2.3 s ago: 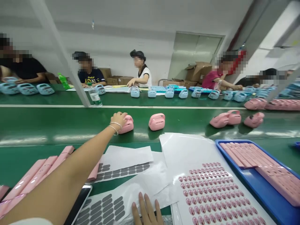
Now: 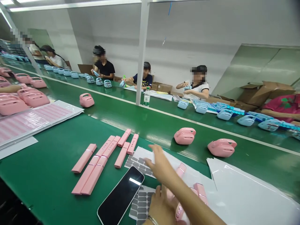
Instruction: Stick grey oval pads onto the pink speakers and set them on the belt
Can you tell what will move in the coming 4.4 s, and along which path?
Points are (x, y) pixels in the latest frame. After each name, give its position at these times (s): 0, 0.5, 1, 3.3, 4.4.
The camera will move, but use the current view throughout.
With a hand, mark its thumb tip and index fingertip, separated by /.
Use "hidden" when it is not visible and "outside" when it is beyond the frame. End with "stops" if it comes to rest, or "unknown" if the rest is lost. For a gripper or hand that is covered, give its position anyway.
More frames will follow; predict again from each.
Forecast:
pink toy microphone: (133, 144) (132, 141) (203, 201) hidden outside
pair of pink toy microphones: (89, 177) (96, 167) (135, 178) (196, 185) (196, 185)
left hand: (181, 223)/(176, 192) (95, 170)/(90, 164) (138, 180)/(139, 165) unknown
right hand: (148, 159)/(151, 147) (123, 145)/(127, 140) (202, 214)/(194, 188) outside outside

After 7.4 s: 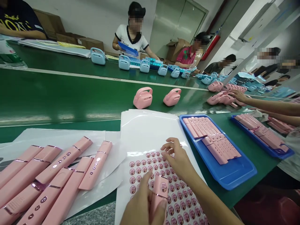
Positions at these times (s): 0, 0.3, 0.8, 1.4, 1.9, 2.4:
pink toy microphone: (159, 198) (162, 191) (156, 202) stops
pink toy microphone: (96, 165) (96, 165) (108, 163) (136, 187) (137, 189) (139, 189)
left hand: (159, 193)/(149, 171) (157, 185)/(155, 170) (107, 161)/(104, 163) (142, 182)/(138, 170) (142, 184)/(138, 171) (145, 183)/(143, 171)
right hand: (161, 152)/(163, 144) (155, 155)/(155, 143) (153, 150)/(158, 141) (147, 161)/(158, 150) (149, 165)/(157, 155) (150, 165)/(157, 159)

